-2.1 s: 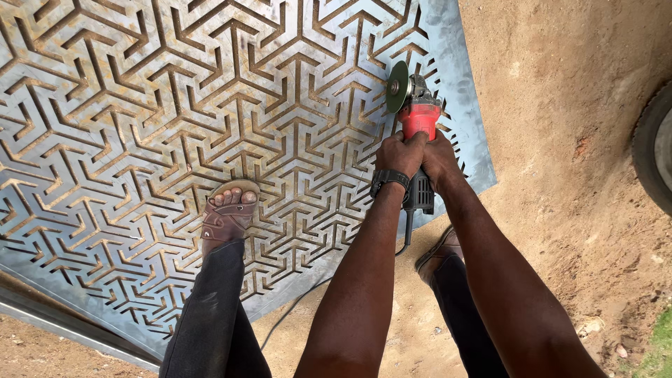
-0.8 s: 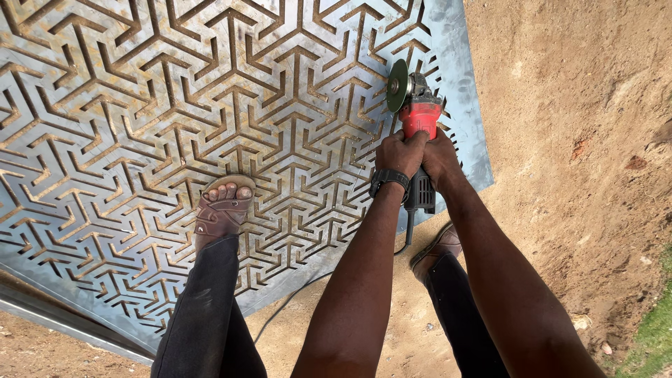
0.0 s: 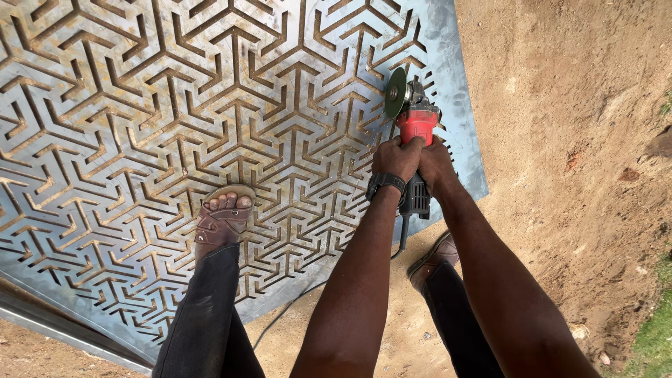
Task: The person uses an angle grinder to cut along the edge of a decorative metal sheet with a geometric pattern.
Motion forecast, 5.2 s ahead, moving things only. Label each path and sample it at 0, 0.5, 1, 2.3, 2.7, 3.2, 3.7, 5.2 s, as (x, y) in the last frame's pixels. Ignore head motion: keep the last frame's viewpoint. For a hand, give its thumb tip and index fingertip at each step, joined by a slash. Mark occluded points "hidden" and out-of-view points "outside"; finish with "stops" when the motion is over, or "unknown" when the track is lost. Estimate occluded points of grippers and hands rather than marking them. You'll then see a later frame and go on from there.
red and black angle grinder: (416, 133) (417, 130) (418, 130) (417, 130) (419, 134) (417, 129) (421, 122) (422, 115)
left hand: (423, 141)/(412, 145) (422, 139)/(411, 141) (423, 138)/(415, 144) (423, 139)/(411, 143) (422, 144)/(410, 148) (421, 138)/(411, 141) (425, 131)/(414, 134) (428, 125)/(418, 129)
right hand: (402, 147)/(408, 140) (404, 144)/(410, 138) (406, 143)/(410, 138) (405, 145)/(409, 140) (406, 146)/(412, 136) (403, 141)/(409, 134) (408, 133)/(413, 126) (409, 128)/(416, 121)

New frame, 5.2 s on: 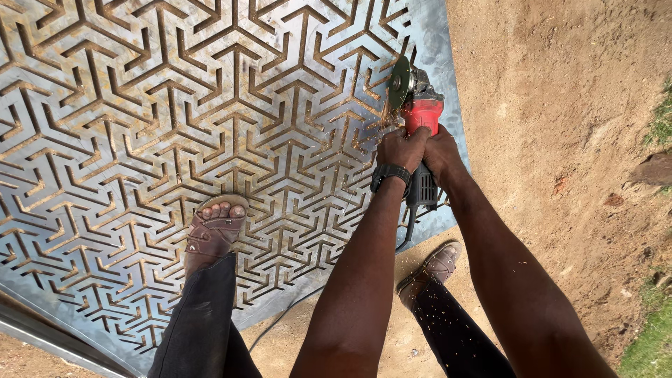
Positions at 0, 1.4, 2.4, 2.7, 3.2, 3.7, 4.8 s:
red and black angle grinder: (422, 123) (427, 108) (425, 106) (427, 102) (426, 99) (428, 101) (431, 86)
left hand: (428, 131)/(418, 136) (429, 117)/(418, 117) (429, 115)/(419, 117) (431, 113)/(419, 112) (432, 109)/(422, 113) (431, 111)/(414, 114) (435, 98)/(424, 103)
right hand: (409, 135)/(415, 129) (414, 118)/(419, 111) (411, 119)/(417, 112) (414, 115)/(421, 110) (412, 113)/(419, 105) (414, 114)/(424, 108) (415, 101)/(422, 93)

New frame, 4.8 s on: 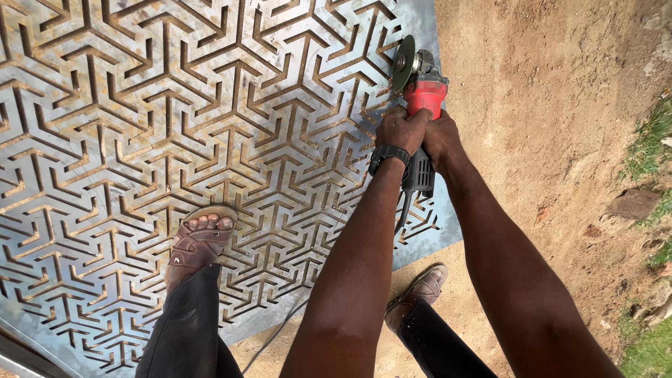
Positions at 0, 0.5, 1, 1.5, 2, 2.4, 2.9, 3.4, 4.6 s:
red and black angle grinder: (425, 105) (425, 105) (425, 100) (423, 103) (422, 101) (426, 92) (429, 89) (429, 75) (446, 234)
left hand: (429, 115)/(418, 121) (430, 112)/(419, 120) (430, 111)/(417, 121) (428, 114)/(417, 121) (427, 109)/(416, 117) (432, 101)/(418, 104) (434, 97)/(419, 105) (435, 86)/(422, 95) (476, 240)/(457, 264)
right hand: (410, 118)/(416, 112) (413, 118)/(417, 111) (411, 112)/(417, 107) (409, 118)/(414, 111) (408, 116)/(412, 112) (412, 107)/(419, 100) (416, 100)/(422, 97) (417, 91)/(420, 88) (443, 250)/(440, 243)

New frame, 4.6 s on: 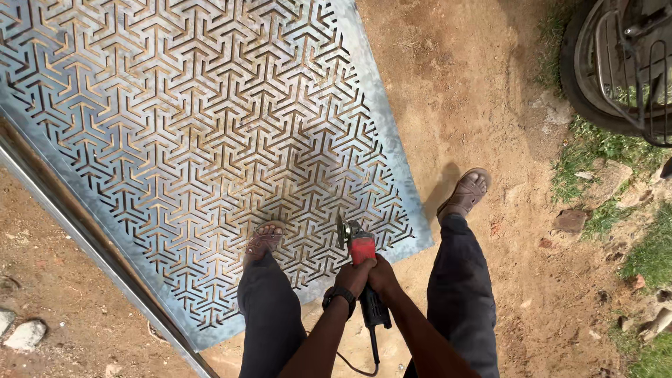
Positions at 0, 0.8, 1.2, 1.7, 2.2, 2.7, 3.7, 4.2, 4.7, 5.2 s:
red and black angle grinder: (362, 256) (392, 183) (391, 156) (368, 142) (367, 134) (368, 133) (369, 129) stops
left hand: (374, 263)/(366, 278) (397, 187)/(378, 200) (395, 158)/(381, 172) (374, 144)/(360, 159) (372, 135)/(358, 152) (372, 136)/(360, 154) (373, 129)/(363, 151) stops
right hand: (359, 267)/(361, 262) (382, 187)/(386, 179) (377, 156)/(387, 150) (356, 141)/(366, 139) (356, 130)/(364, 129) (355, 130)/(363, 129) (355, 129)/(365, 128) (358, 130)/(366, 130) (360, 133)/(368, 134) (362, 130)/(368, 129)

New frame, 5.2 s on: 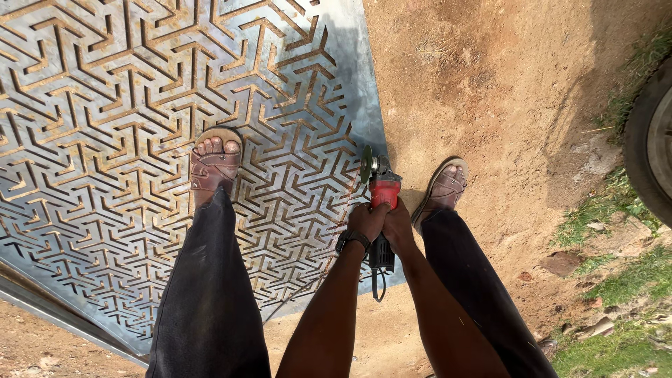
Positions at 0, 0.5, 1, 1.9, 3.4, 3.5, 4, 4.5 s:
red and black angle grinder: (384, 200) (384, 197) (385, 196) (386, 192) (388, 184) (387, 184) (390, 177) (387, 185)
left hand: (387, 204)/(378, 212) (388, 201)/(378, 209) (389, 201)/(379, 211) (390, 197)/(379, 205) (392, 189)/(382, 198) (392, 188)/(382, 197) (393, 184)/(383, 192) (390, 190)/(380, 197)
right hand: (374, 207)/(380, 196) (375, 202)/(380, 194) (375, 203)/(380, 194) (376, 198)/(381, 191) (374, 193)/(382, 185) (374, 192)/(382, 184) (379, 185)/(385, 178) (375, 192)/(381, 184)

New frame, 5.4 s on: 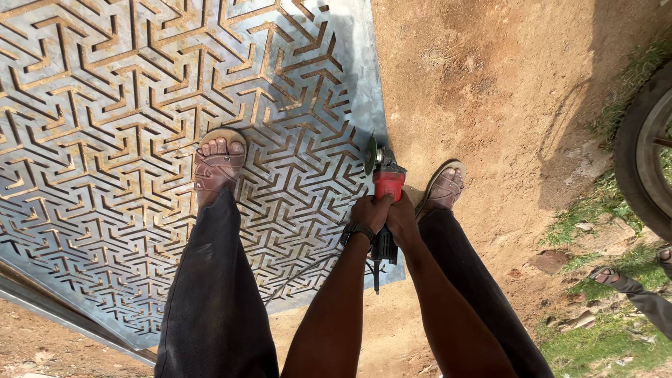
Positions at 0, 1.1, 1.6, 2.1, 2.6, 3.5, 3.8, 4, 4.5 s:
red and black angle grinder: (388, 191) (389, 190) (394, 185) (392, 188) (389, 182) (387, 188) (387, 185) (389, 182) (392, 176)
left hand: (391, 197)/(381, 205) (394, 195)/(384, 205) (397, 188)/(388, 194) (395, 194)/(384, 201) (394, 188)/(383, 196) (389, 192)/(380, 200) (390, 191)/(382, 198) (391, 189)/(382, 196) (396, 182)/(386, 187)
right hand: (380, 197)/(383, 192) (381, 197)/(385, 190) (383, 190)/(389, 182) (380, 194)/(386, 187) (379, 187)/(385, 179) (376, 193)/(382, 187) (375, 192)/(382, 186) (377, 190)/(383, 184) (383, 180)/(388, 172)

